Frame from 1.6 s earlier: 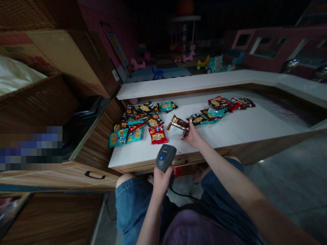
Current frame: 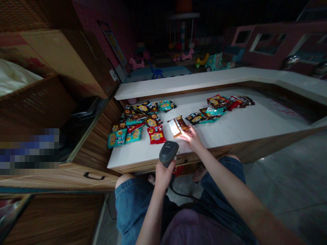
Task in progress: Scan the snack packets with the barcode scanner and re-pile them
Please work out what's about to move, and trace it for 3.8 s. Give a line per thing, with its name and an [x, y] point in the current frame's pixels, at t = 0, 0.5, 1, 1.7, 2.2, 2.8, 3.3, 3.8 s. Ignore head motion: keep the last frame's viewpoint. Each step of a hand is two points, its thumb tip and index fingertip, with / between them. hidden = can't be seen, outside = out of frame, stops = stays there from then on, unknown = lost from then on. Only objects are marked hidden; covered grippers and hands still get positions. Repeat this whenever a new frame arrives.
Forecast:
gray barcode scanner: [169, 152] [166, 153] [167, 155] [158, 159] [165, 155] [164, 151] [162, 151] [161, 153]
brown snack packet: [178, 126] [194, 121] [206, 124] [221, 127] stops
red snack packet: [156, 135] [156, 135] [156, 135] [157, 136] [181, 128] [180, 130] [178, 131] [183, 129]
left hand: [175, 160]/[174, 167] [173, 162]/[173, 169] [173, 163]/[172, 169] [166, 165]/[165, 168] [172, 163]/[171, 168] [173, 159]/[172, 167] [171, 158]/[171, 166] [170, 160]/[169, 168]
right hand: [181, 132]/[184, 126] [200, 129]/[198, 124] unknown

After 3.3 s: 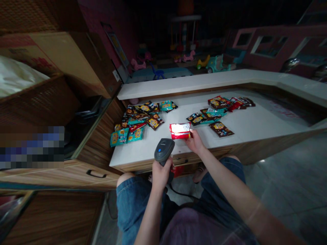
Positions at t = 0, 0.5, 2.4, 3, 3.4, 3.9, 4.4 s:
gray barcode scanner: [163, 150] [163, 152] [160, 154] [159, 161] [166, 159] stops
red snack packet: [180, 131] [184, 129] [209, 125] stops
teal snack packet: [166, 105] [166, 105] [166, 113] [176, 124] [178, 135] stops
left hand: [172, 157]/[172, 165] [171, 158]/[170, 166] [167, 161]/[166, 164] [167, 169]/[166, 174] [173, 168]/[172, 174] [173, 164]/[172, 170] [175, 164]/[174, 173]
right hand: [188, 129]/[185, 130] [191, 128]/[188, 127] [170, 119]/[168, 111] [176, 129]/[175, 123] [184, 136]/[182, 131] stops

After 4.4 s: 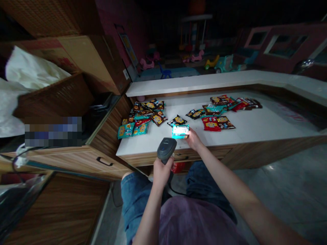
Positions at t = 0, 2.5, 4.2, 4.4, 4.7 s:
gray barcode scanner: [167, 149] [157, 136] [166, 144] [164, 145] [156, 140]
left hand: [174, 156]/[172, 164] [168, 138]/[162, 136] [176, 151]/[174, 151] [174, 151]/[172, 152] [165, 146]/[164, 156]

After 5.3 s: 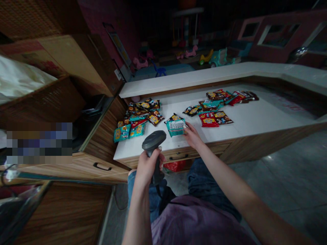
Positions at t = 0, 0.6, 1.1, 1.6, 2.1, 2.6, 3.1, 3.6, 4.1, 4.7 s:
gray barcode scanner: [154, 142] [157, 143] [158, 144] [158, 146] [166, 144] [169, 144] [169, 145] [164, 146] [157, 148] [151, 150]
teal snack packet: [176, 127] [204, 113] [212, 118] stops
black snack packet: [174, 118] [174, 118] [174, 118] [172, 122] [174, 125] [174, 125] [181, 119] [187, 114] [197, 111] [198, 113]
left hand: [162, 148]/[163, 159] [165, 150]/[164, 154] [165, 152]/[163, 155] [165, 154]/[162, 157] [173, 153]/[170, 156] [176, 153]/[174, 158] [175, 154]/[174, 160] [172, 154]/[171, 158] [164, 156]/[164, 159] [158, 158]/[158, 161]
right hand: [184, 127]/[183, 122] [207, 120]/[205, 114] [186, 128]/[182, 121] [178, 125]/[178, 124] [183, 126]/[187, 125] [183, 126]/[186, 125] unknown

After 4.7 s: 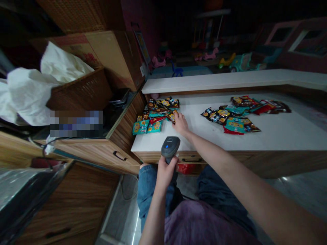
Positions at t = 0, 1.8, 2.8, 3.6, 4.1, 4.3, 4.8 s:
gray barcode scanner: [170, 147] [176, 145] [168, 147] [178, 147] [180, 146] [181, 147] [177, 148]
brown snack packet: [174, 118] [206, 113] [220, 114] stops
black snack packet: [174, 103] [174, 103] [170, 103] [192, 124] [193, 123] [194, 123] [200, 119]
left hand: [177, 156]/[176, 159] [184, 154]/[181, 158] [176, 154]/[173, 158] [184, 156]/[182, 158] [186, 156]/[184, 158] [186, 156]/[184, 158] [184, 156]/[181, 158]
right hand: [173, 124]/[172, 116] [208, 120]/[206, 114] [169, 110]/[164, 101] [196, 124]/[195, 123] [197, 123]/[196, 121] [197, 124]/[196, 122] [200, 124]/[196, 118]

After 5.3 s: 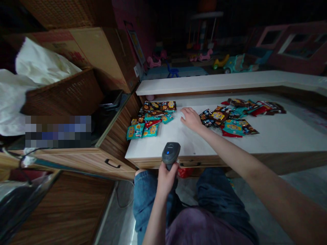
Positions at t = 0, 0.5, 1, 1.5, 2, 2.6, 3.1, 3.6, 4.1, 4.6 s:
gray barcode scanner: [171, 153] [164, 153] [172, 153] [179, 151] [177, 152] [175, 153] [168, 154] [171, 154] stops
brown snack packet: [169, 105] [168, 108] [184, 128] [184, 132] [189, 130] [215, 135] stops
teal snack packet: [168, 118] [168, 118] [168, 118] [168, 118] [168, 118] [168, 118] [167, 120] [178, 125] [182, 128] [184, 128]
left hand: [179, 161]/[175, 165] [172, 161]/[169, 166] [180, 162]/[177, 164] [186, 162]/[185, 166] [185, 163]/[182, 165] [183, 162]/[179, 163] [176, 163]/[173, 165] [179, 163]/[176, 165] [182, 163]/[179, 164] [182, 163]/[179, 168]
right hand: [182, 117]/[179, 111] [172, 113]/[169, 107] [187, 132]/[184, 130] [188, 135]/[185, 132] [192, 135]/[189, 126] [203, 136]/[196, 132] [166, 125]/[164, 118] [183, 122]/[181, 124] [192, 125]/[188, 127] [193, 125]/[188, 127]

